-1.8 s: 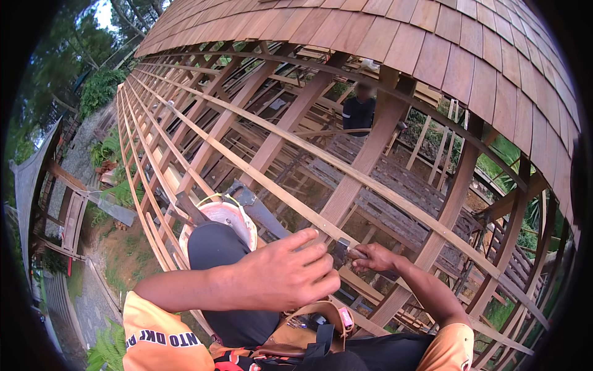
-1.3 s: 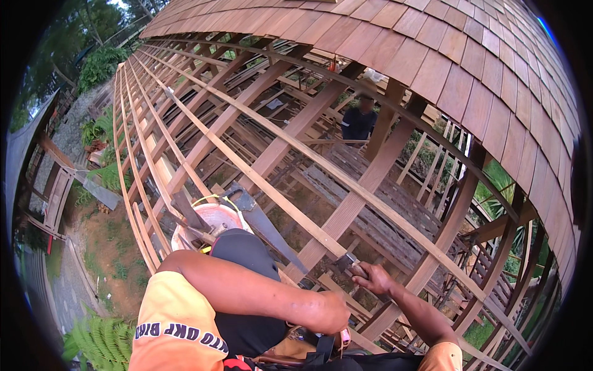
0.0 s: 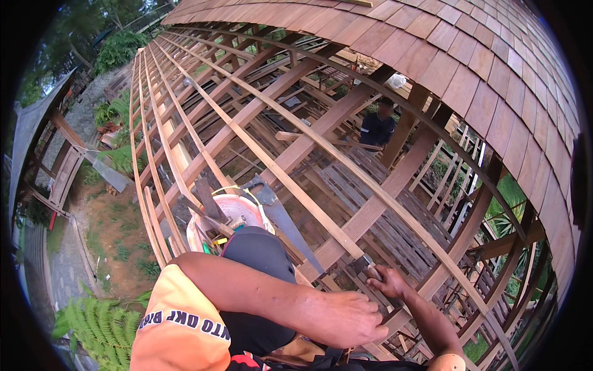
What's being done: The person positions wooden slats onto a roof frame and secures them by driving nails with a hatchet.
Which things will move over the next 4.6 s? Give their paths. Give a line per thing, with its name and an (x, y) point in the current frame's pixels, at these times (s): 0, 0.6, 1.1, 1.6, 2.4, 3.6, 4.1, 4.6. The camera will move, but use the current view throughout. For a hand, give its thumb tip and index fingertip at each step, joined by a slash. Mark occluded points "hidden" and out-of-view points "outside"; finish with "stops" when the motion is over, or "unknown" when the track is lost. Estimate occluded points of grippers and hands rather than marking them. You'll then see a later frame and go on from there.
hatchet with wooden handle: (370, 270) (376, 273) (375, 275) (375, 269) (245, 165) hidden (310, 31) (505, 169)
pale wooden slat: (320, 141) (293, 150) (283, 154) (254, 134) (175, 152) (170, 139) hidden hidden
left hand: (358, 341)/(364, 329) (297, 143)/(278, 137) (276, 164)/(266, 154) (223, 147)/(206, 137) (89, 191)/(71, 176) (185, 172)/(201, 169) unknown
right hand: (368, 282)/(371, 275) (372, 284)/(377, 279) (372, 286)/(377, 280) (369, 278)/(375, 276) (233, 189)/(245, 169) (31, 191)/(35, 129) (225, 105)/(311, 66) (503, 166)/(491, 140)

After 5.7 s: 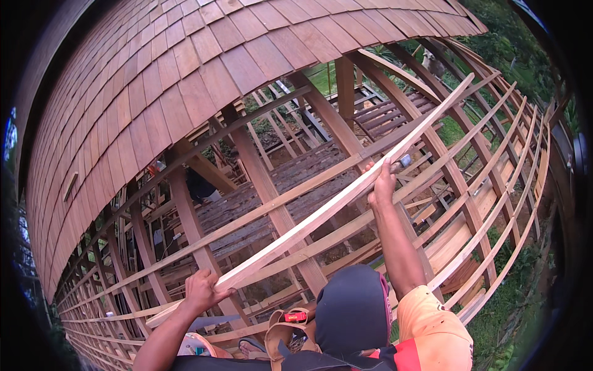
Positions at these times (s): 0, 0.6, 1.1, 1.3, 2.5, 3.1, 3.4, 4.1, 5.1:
hatchet with wooden handle: (397, 166) (366, 234) (334, 228) (333, 226) (348, 237) (357, 218) (361, 209) (394, 208) (316, 177)
pale wooden slat: (343, 198) (335, 130) (350, 132) (372, 127) (394, 127) stops
weathered wooden slat: (190, 156) (190, 156) (190, 156) (190, 156) (183, 162) (190, 186) (180, 216) (190, 270) (222, 232)
left hand: (233, 294)/(214, 286) (301, 141)/(283, 130) (227, 215)/(212, 206) (223, 215)/(210, 211) (229, 147)/(215, 137) (238, 176)/(229, 171) (242, 206)/(229, 197) (264, 258)/(254, 254) (224, 244)/(213, 241)
right hand: (389, 159)/(377, 163) (355, 236)/(357, 236) (329, 237)/(339, 229) (325, 237)/(336, 229) (342, 245)/(350, 235) (348, 235)/(355, 226) (357, 225)/(363, 212) (387, 208)/(392, 190) (324, 187)/(321, 176)

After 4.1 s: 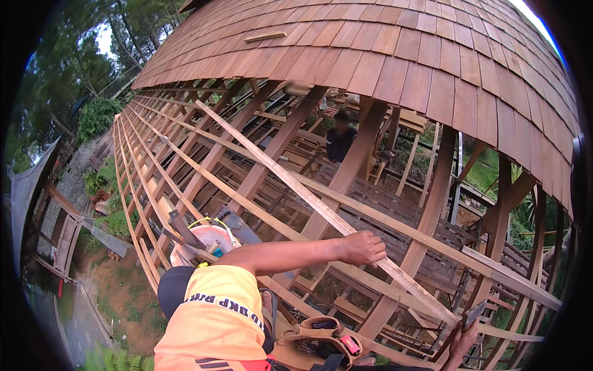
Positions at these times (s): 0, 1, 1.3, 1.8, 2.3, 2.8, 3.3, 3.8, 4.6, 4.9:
hatchet with wooden handle: (463, 326) (460, 251) (459, 247) (452, 249) (412, 226) (451, 236) (431, 231) (435, 231) (445, 238) (458, 251)
weathered wooden slat: (320, 206) (378, 211) (373, 208) (379, 200) (346, 201) (325, 196) (345, 194) (342, 194) (345, 192) (341, 189)
left hand: (374, 262)/(373, 252) (353, 216)/(350, 205) (358, 215)/(357, 204) (356, 200)/(353, 188) (306, 189)/(307, 179) (303, 194)/(301, 182) (327, 185)/(331, 175) (428, 220)/(428, 216) (429, 233)/(428, 231) (427, 237)/(427, 234)
right hand: (461, 322)/(476, 314) (457, 262)/(464, 254) (455, 257)/(463, 250) (448, 258)/(454, 253) (414, 235)/(419, 226) (444, 236)/(450, 236) (425, 235)/(434, 233) (425, 235)/(432, 233) (436, 235)/(437, 240) (443, 258)/(455, 244)

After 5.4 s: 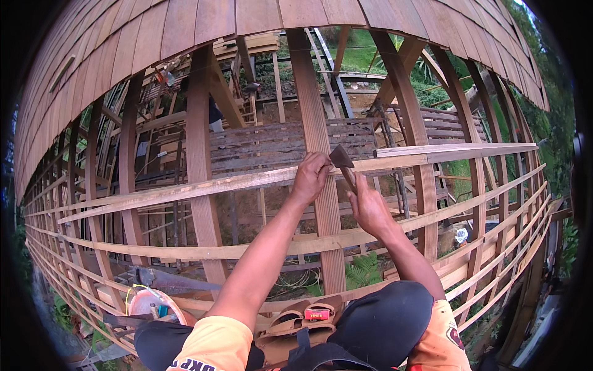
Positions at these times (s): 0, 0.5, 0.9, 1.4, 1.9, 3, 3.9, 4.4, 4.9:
hatchet with wooden handle: (347, 171) (348, 167) (353, 170) (344, 171) (391, 185) (349, 168) (369, 177) (393, 191) (354, 201)
weathered wooden slat: (187, 191) (189, 191) (187, 193) (188, 192) (194, 189) (189, 193) (192, 192) (159, 238) (166, 347)
left hand: (329, 167)/(328, 165) (327, 167)/(327, 164) (327, 168)/(327, 162) (309, 152)/(296, 154) (316, 152)/(302, 169) (311, 152)/(298, 170) (323, 154)/(306, 165) (309, 216)/(307, 209) (263, 358)/(263, 345)
right hand: (351, 197)/(356, 175) (350, 193)/(356, 170) (353, 194)/(359, 180) (350, 192)/(358, 185) (364, 196)/(373, 183) (346, 190)/(353, 177) (363, 201)/(369, 188) (380, 211)/(387, 192) (348, 223)/(347, 204)

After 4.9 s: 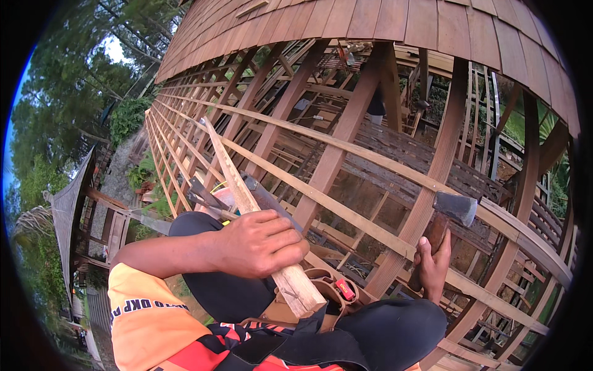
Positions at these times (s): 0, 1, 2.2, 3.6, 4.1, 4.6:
hatchet with wooden handle: (441, 224) (439, 250) (432, 261) (462, 297) (490, 294) (509, 306)
weathered wooden slat: (241, 193) (233, 185) (232, 186) (330, 217) (352, 217) (368, 220)
left hand: (287, 258)/(298, 247) (286, 245)/(292, 234) (292, 249)/(299, 241) (410, 291)/(420, 277) (383, 255)/(404, 222) (371, 237)/(372, 219)
right hand: (425, 237)/(435, 225) (420, 262)/(432, 249) (414, 274)/(423, 263) (445, 291)/(453, 293) (476, 289)/(481, 291) (499, 300)/(499, 304)

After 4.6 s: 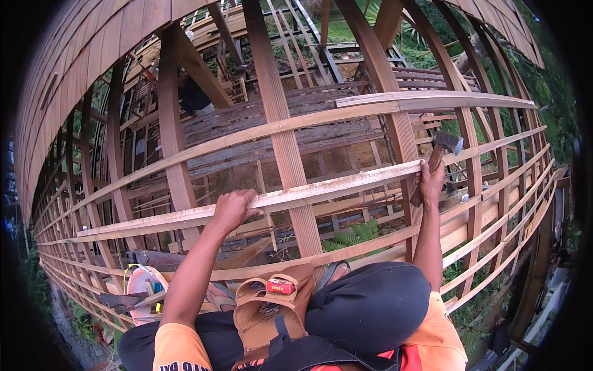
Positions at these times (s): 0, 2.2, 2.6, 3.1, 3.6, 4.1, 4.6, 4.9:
hatchet with wooden handle: (438, 156) (337, 171) (339, 175) (335, 176) (358, 175) (358, 177) (351, 184) (339, 196)
weathered wooden slat: (246, 204) (225, 210) (238, 207) (233, 209) (247, 207) (251, 206) (245, 208) (243, 208)
left hand: (262, 214)/(249, 199) (269, 321)/(268, 317) (260, 325)/(262, 319) (265, 181)/(261, 182) (290, 188)/(288, 187) (312, 188)/(311, 186) (315, 192)/(312, 189) (320, 194)/(316, 183)
right hand: (423, 160)/(427, 162) (333, 190)/(340, 173) (334, 194)/(340, 177) (335, 192)/(340, 177) (354, 194)/(361, 177) (354, 194)/(361, 178) (350, 208)/(354, 185) (348, 220)/(351, 198)

